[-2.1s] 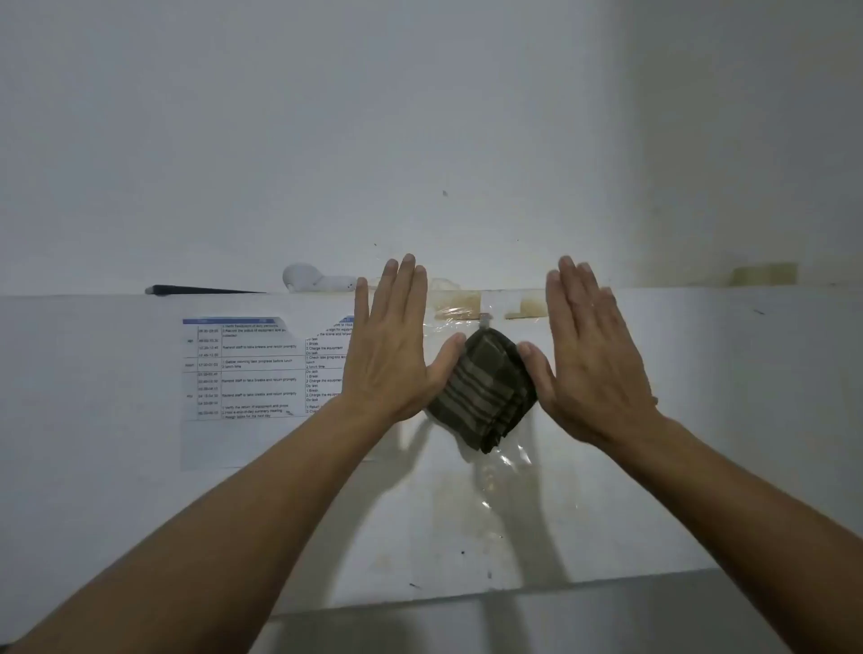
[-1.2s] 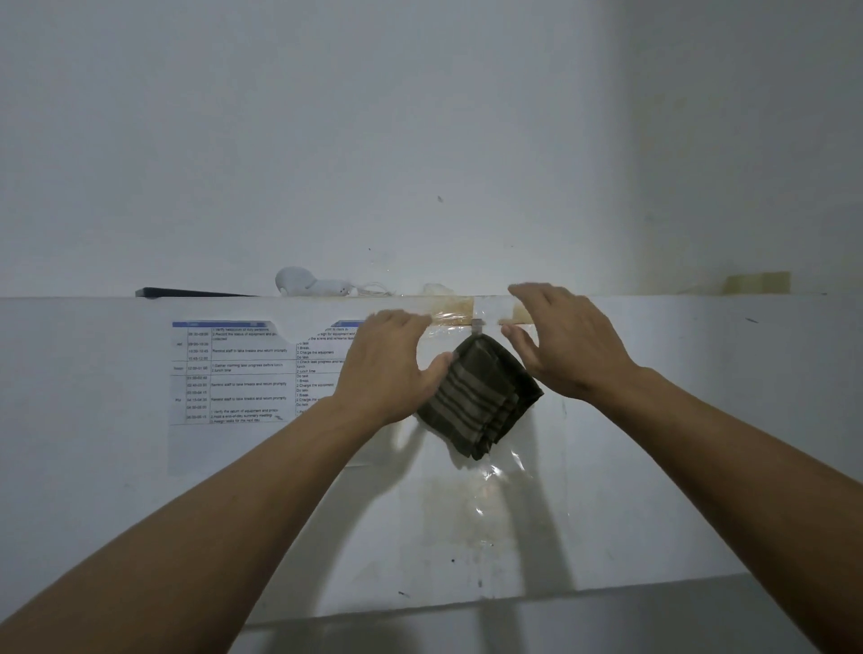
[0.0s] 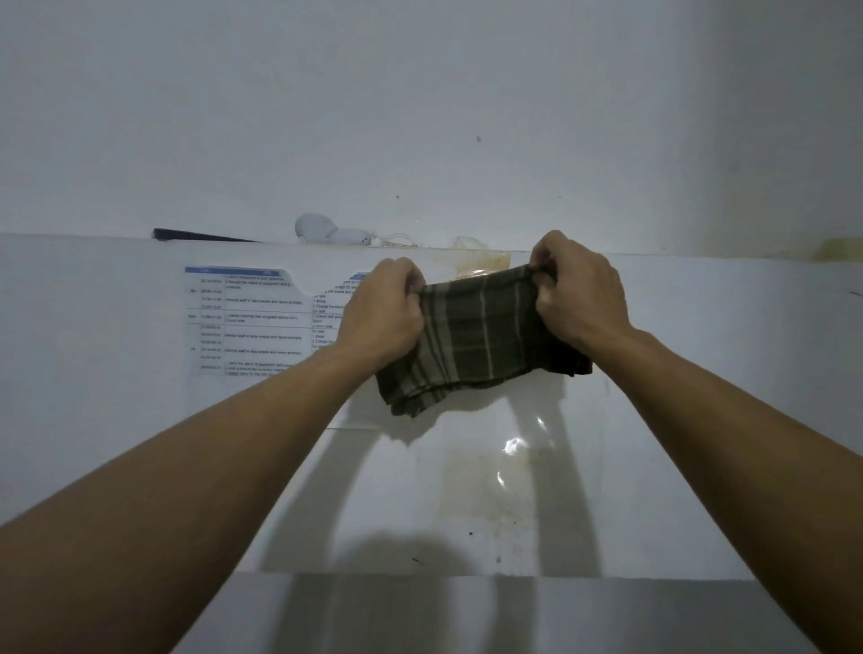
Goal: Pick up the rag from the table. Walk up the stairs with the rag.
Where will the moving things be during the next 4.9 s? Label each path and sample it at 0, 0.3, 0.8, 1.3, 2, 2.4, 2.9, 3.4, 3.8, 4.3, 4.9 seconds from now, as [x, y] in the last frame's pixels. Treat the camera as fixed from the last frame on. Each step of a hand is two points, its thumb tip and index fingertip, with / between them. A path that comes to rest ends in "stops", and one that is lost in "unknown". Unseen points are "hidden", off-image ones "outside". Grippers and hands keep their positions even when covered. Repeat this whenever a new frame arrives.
green plaid rag: [475, 334] [354, 400] outside hidden hidden hidden hidden hidden hidden hidden hidden
left hand: [416, 287]/[423, 286] [287, 358]/[295, 344] outside unknown
right hand: [540, 271]/[534, 265] [425, 327]/[417, 324] [21, 454]/outside outside unknown

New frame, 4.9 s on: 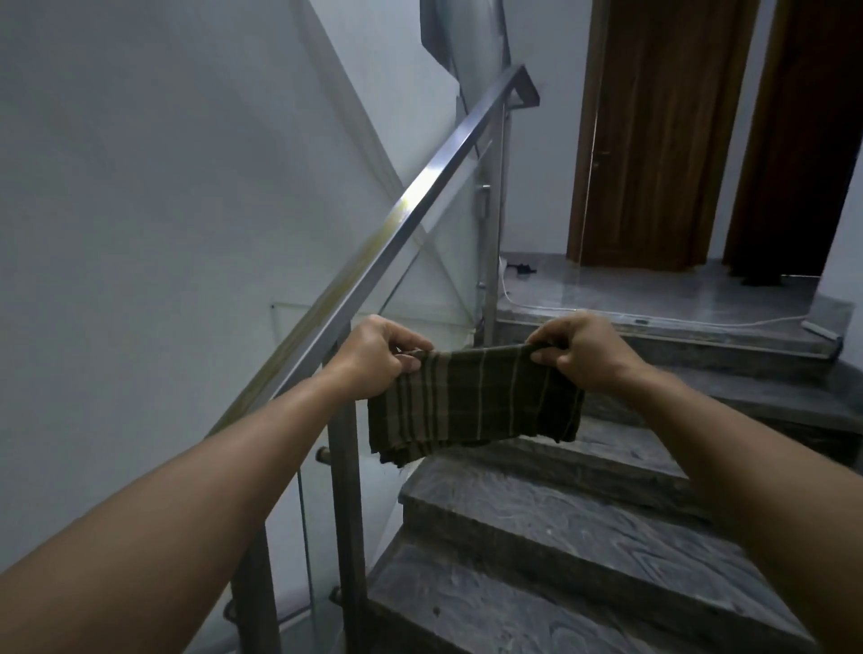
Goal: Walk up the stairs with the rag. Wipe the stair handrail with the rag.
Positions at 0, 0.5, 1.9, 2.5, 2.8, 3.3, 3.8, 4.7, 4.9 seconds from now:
green plaid rag: [475, 396] [468, 291] [428, 188] [437, 175] [433, 176] [425, 190] [410, 209] [373, 258] [358, 278]
left hand: [418, 360]/[430, 346] [424, 258]/[430, 248] [406, 176]/[406, 173] [442, 189]/[423, 168] [439, 191]/[418, 169] [428, 208]/[406, 183] [414, 230]/[388, 202] [377, 285]/[349, 257] [360, 308]/[332, 280]
right hand: [537, 353]/[525, 349] [512, 254]/[506, 252] [441, 156]/[442, 159] [446, 164]/[437, 152] [450, 182]/[435, 151] [440, 196]/[425, 163] [425, 214]/[408, 182] [396, 263]/[371, 231] [382, 282]/[357, 249]

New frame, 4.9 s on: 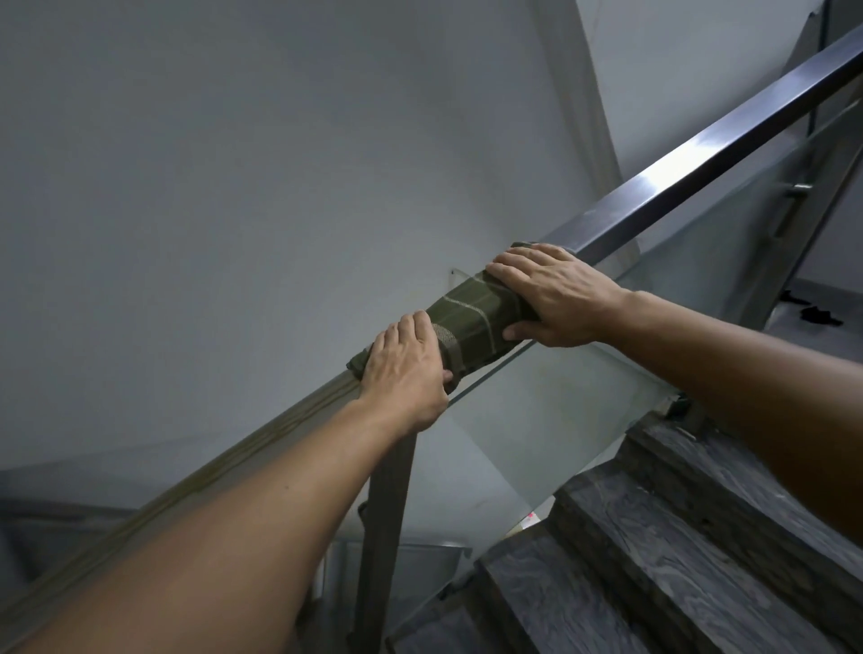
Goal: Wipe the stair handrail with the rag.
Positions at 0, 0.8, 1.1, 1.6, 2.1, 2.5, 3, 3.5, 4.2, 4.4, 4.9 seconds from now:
green plaid rag: [467, 320] [236, 484] [167, 530] [41, 621] outside outside outside outside outside outside outside
left hand: [450, 368]/[425, 313] [210, 537]/[182, 460] [140, 588]/[112, 505] outside outside outside outside outside outside outside outside
right hand: [503, 336]/[486, 271] [270, 498]/[262, 412] [202, 547]/[205, 458] [64, 650]/[92, 541] outside outside outside outside outside outside outside

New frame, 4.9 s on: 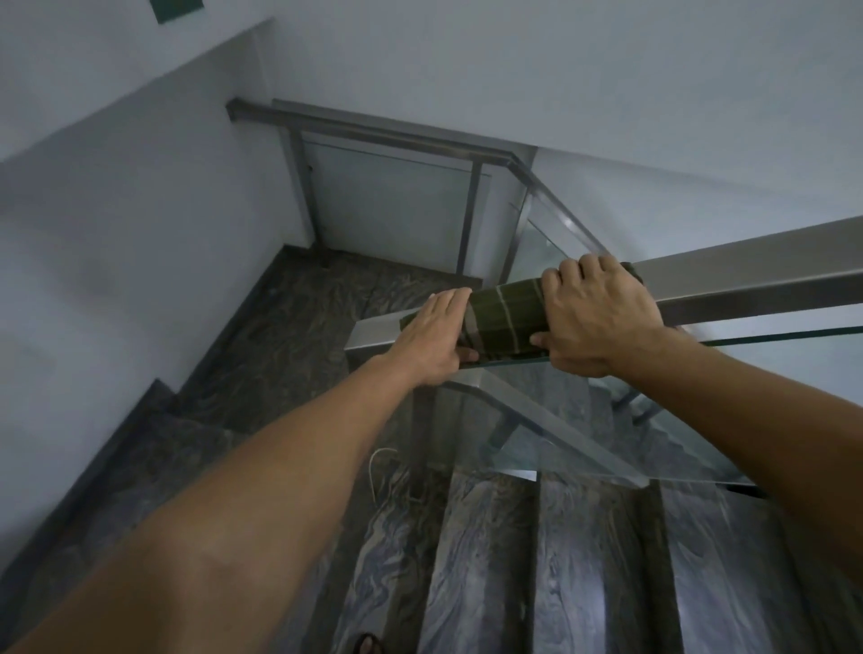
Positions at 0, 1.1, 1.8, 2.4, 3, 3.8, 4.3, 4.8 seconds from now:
green plaid rag: [503, 320] [370, 340] [344, 346] [301, 356] [308, 362] [358, 364] [362, 385] [371, 376]
left hand: [478, 355]/[471, 288] [364, 369]/[367, 316] [323, 364]/[347, 337] [294, 340]/[294, 348] [316, 339]/[317, 339] [371, 337]/[375, 347] [382, 361]/[383, 371] [374, 357]/[397, 371]
right hand: [522, 335]/[551, 288] [360, 353]/[374, 310] [346, 366]/[346, 320] [295, 371]/[296, 367] [302, 386]/[292, 379] [340, 393]/[346, 395] [344, 404]/[345, 408] [352, 381]/[365, 396]

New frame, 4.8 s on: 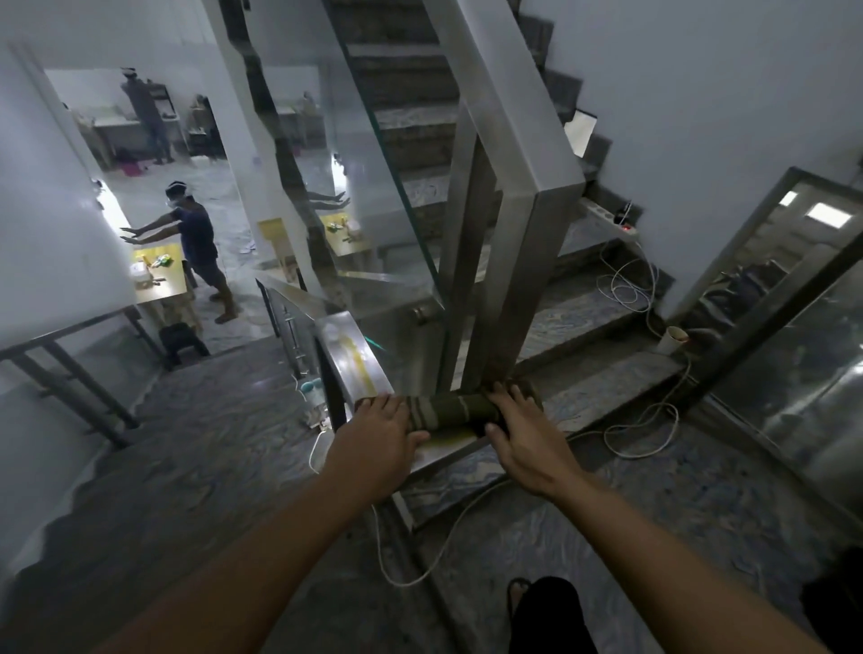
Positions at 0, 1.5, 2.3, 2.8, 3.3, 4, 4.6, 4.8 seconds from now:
green plaid rag: [452, 410] [387, 399] [348, 354] [319, 347] [305, 389] [303, 503] [331, 537] [352, 536]
left hand: [424, 428]/[405, 403] [383, 361]/[364, 329] [322, 327]/[320, 331] [292, 356]/[315, 387] [282, 400]/[291, 427] [289, 482]/[270, 514] [299, 513]/[326, 467] [355, 544]/[359, 468]
right hand: [487, 421]/[486, 388] [384, 456]/[404, 444] [343, 402]/[362, 360] [333, 360]/[333, 316] [325, 368]/[314, 369] [330, 482]/[328, 475] [346, 496]/[327, 470] [379, 498]/[344, 465]

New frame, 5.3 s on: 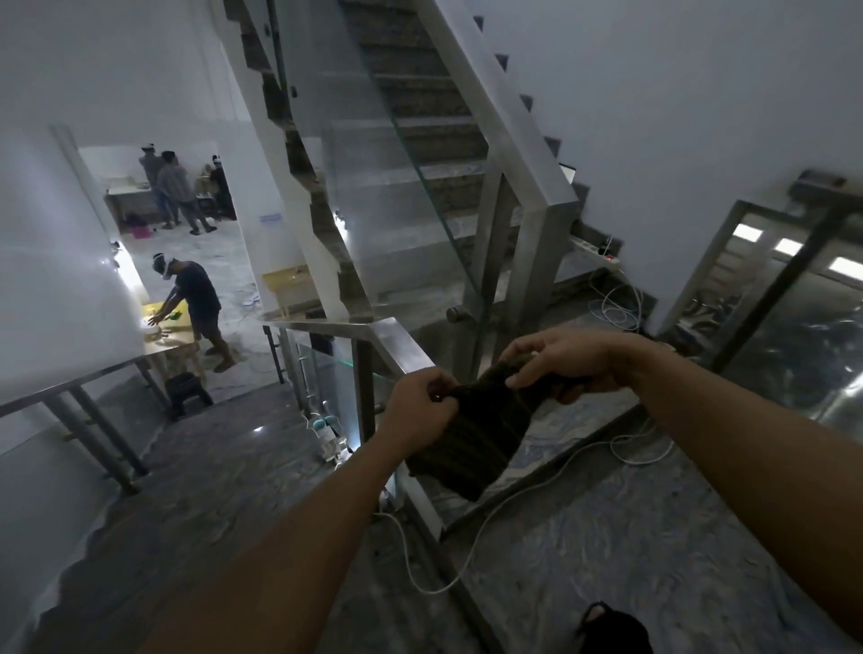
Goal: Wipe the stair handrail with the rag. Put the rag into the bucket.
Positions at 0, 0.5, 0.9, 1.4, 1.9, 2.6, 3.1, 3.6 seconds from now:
green plaid rag: [479, 429] [543, 401] [617, 392] [758, 321] [851, 283] outside outside outside
left hand: [454, 399]/[458, 391] [548, 350]/[556, 349] [651, 352]/[660, 346] [730, 324]/[736, 317] [800, 282]/[808, 276] [858, 336]/[861, 341] outside outside
right hand: [515, 384]/[500, 377] [591, 352]/[582, 383] [646, 397]/[637, 387] [783, 296]/[772, 298] outside outside outside outside

